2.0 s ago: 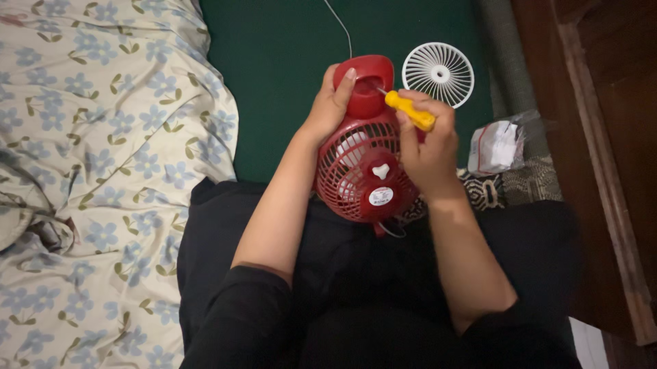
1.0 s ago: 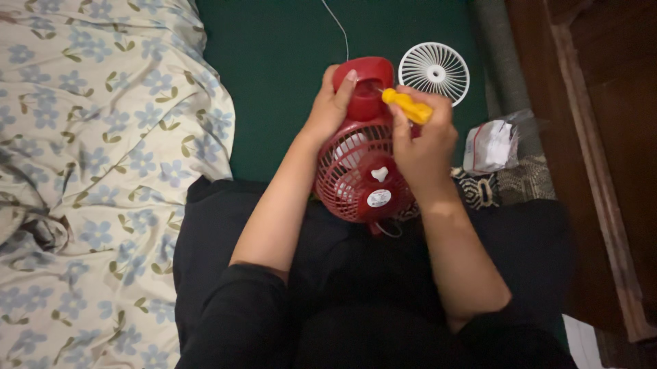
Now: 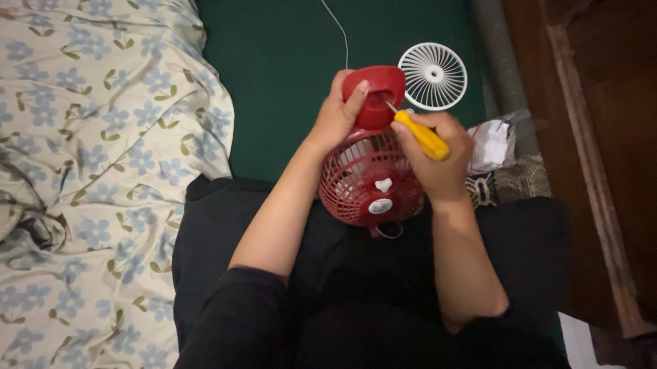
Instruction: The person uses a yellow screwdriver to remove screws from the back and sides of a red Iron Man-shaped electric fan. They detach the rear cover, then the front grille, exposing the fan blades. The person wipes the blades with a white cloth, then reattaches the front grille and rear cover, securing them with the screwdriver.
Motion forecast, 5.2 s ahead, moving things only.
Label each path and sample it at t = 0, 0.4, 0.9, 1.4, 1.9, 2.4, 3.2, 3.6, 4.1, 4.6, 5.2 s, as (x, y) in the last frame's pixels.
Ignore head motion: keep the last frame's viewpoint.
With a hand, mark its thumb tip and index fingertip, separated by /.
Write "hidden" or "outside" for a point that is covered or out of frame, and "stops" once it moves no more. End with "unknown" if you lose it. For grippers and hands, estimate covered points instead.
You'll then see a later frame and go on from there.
red Iron Man electric fan: (371, 159) (362, 158) (367, 158) (371, 158) (378, 157) (384, 157) (379, 154) (375, 150) (375, 147) (360, 122) (411, 115)
yellow-handled screwdriver: (417, 130) (398, 137) (429, 115) (403, 134) (404, 160) (412, 167) (428, 150) (432, 140) (440, 142) (430, 144) (419, 145)
left hand: (363, 84)/(361, 76) (359, 81)/(356, 75) (362, 82)/(357, 75) (362, 82)/(359, 76) (376, 96)/(368, 80) (377, 99)/(369, 81) (367, 84)/(363, 74) (357, 73)/(358, 65) (349, 120)/(352, 123) (327, 102)/(330, 99) (372, 158)/(356, 122)
right hand: (395, 126)/(413, 120) (386, 118)/(393, 125) (427, 97)/(429, 107) (387, 123)/(401, 124) (391, 134)/(399, 133) (393, 146)/(392, 141) (426, 160)/(412, 119) (423, 138)/(418, 131) (446, 123)/(435, 119) (443, 126)/(427, 121) (441, 113)/(435, 111)

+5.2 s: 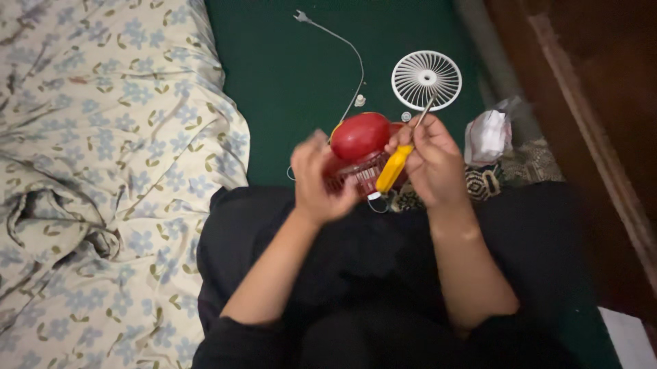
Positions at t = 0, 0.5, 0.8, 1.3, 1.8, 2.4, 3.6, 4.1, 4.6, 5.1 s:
red Iron Man electric fan: (359, 156) (359, 156) (359, 156) (359, 156) (359, 156) (359, 156) (320, 115) stops
yellow-handled screwdriver: (400, 159) (373, 167) (361, 149) (365, 166) (381, 167) (404, 152) (355, 93) (355, 94) (350, 80) (353, 80)
left hand: (354, 175)/(328, 144) (382, 176)/(370, 155) (351, 162)/(357, 138) (371, 175)/(370, 155) (386, 182)/(385, 164) (381, 173)/(381, 153) (312, 40)/(312, 22) (313, 41)/(313, 24) (313, 41)/(312, 24) (310, 41)/(307, 24)
right hand: (420, 125)/(413, 124) (501, 105)/(505, 99) (410, 144)/(405, 141) (388, 155)/(387, 137) (426, 122)/(420, 121) (415, 133)/(405, 125) (348, 91)/(353, 77) (348, 92)/(351, 76) (343, 88)/(342, 76) (344, 84)/(347, 75)

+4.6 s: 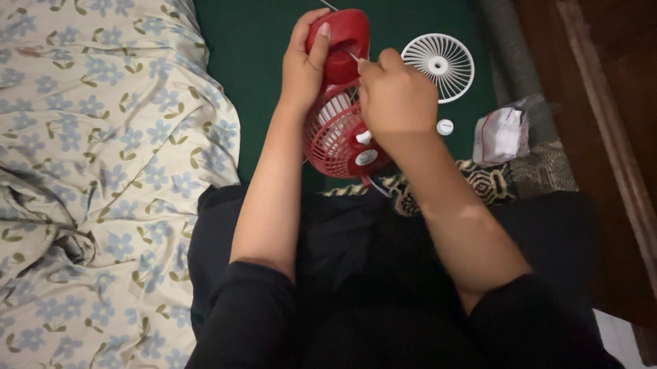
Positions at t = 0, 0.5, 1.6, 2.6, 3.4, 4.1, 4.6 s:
yellow-handled screwdriver: (370, 70) (370, 71) (364, 71) (380, 88) (380, 97) (428, 119) (386, 119)
left hand: (326, 30)/(325, 13) (323, 30)/(319, 13) (335, 70)/(302, 30) (342, 77)/(310, 34) (349, 82)/(314, 36) (315, 79)/(317, 93) (309, 78)/(318, 85)
right hand: (361, 79)/(361, 66) (361, 75)/(364, 66) (358, 75)/(361, 63) (372, 86)/(377, 77) (381, 83)/(382, 89) (407, 110)/(416, 113) (360, 121)/(376, 117)

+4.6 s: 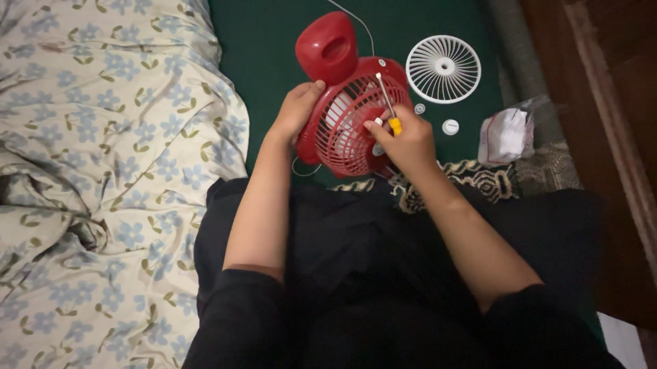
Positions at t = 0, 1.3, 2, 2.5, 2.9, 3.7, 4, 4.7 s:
red Iron Man electric fan: (347, 108) (344, 95) (346, 92) (356, 81) (351, 80) (338, 80) (333, 79) (343, 72)
yellow-handled screwdriver: (394, 123) (415, 118) (438, 103) (477, 94) (478, 97) (458, 103) (460, 104) (463, 96)
left hand: (320, 82)/(328, 89) (305, 110)/(311, 106) (283, 94)/(301, 90) (263, 104)/(290, 82) (255, 111)/(281, 77) (240, 115)/(264, 90) (236, 118)/(257, 84) (255, 126)/(272, 79)
right hand: (368, 125)/(384, 121) (395, 104)/(404, 103) (426, 91)/(428, 86) (450, 86)/(469, 68) (446, 92)/(469, 77) (429, 102)/(438, 92) (429, 104)/(440, 92) (444, 77)/(455, 68)

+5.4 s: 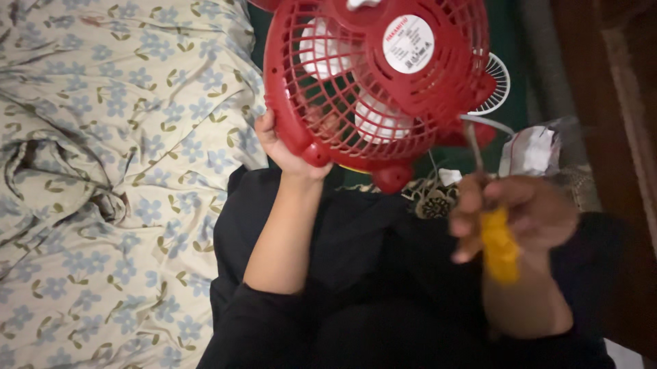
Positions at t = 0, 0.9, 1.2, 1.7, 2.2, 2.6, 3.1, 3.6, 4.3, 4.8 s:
red Iron Man electric fan: (375, 74) (354, 78) (351, 74) (345, 74) (366, 74) (365, 72) (367, 77) (332, 86) (404, 116) (373, 96)
yellow-handled screwdriver: (495, 228) (380, 277) (399, 249) (450, 222) (428, 213) (424, 214) (431, 188) (411, 107) (390, 100) (386, 108)
left hand: (267, 108)/(298, 72) (257, 128)/(280, 86) (253, 126)/(278, 82) (269, 134)/(289, 88) (283, 141)/(301, 96) (282, 138)/(303, 93) (293, 133)/(319, 96) (322, 118)/(317, 103) (379, 183)/(377, 155) (343, 162)/(336, 152)
right hand: (515, 227)/(480, 189) (405, 285)/(360, 238) (378, 246)/(357, 226) (408, 203)/(384, 190) (383, 187)/(388, 187) (375, 195)/(383, 192) (383, 174)/(382, 184) (419, 115)/(405, 119) (403, 119)/(392, 109) (398, 122)/(391, 112)

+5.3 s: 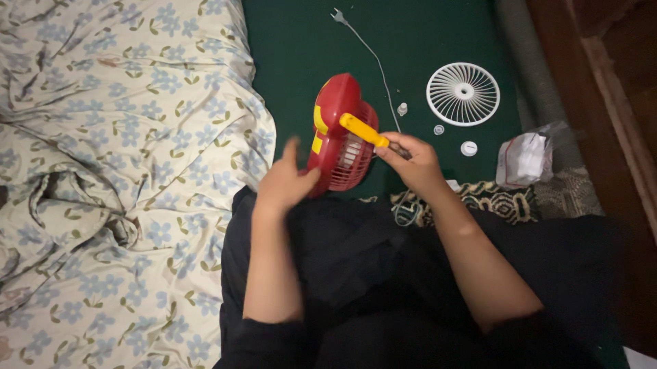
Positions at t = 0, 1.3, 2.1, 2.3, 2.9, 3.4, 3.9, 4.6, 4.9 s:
red Iron Man electric fan: (341, 138) (341, 138) (341, 138) (341, 138) (341, 138) (341, 138) (348, 138) (357, 135) (357, 141)
yellow-handled screwdriver: (372, 134) (367, 153) (372, 156) (375, 157) (366, 161) (428, 144) (434, 139) (417, 172) (410, 158)
left hand: (318, 173)/(293, 141) (365, 163)/(364, 143) (367, 167)/(369, 150) (374, 168)/(377, 153) (366, 157)/(375, 143) (315, 149)/(313, 144) (348, 161)/(339, 162) (331, 151)/(345, 149) (336, 156)/(342, 157)
right hand: (378, 152)/(377, 137) (445, 134)/(446, 131) (413, 150)/(414, 147) (382, 155)/(385, 150) (396, 149)/(388, 130) (426, 141)/(420, 129) (443, 136)/(430, 129) (431, 158)/(416, 161) (423, 149)/(412, 152)

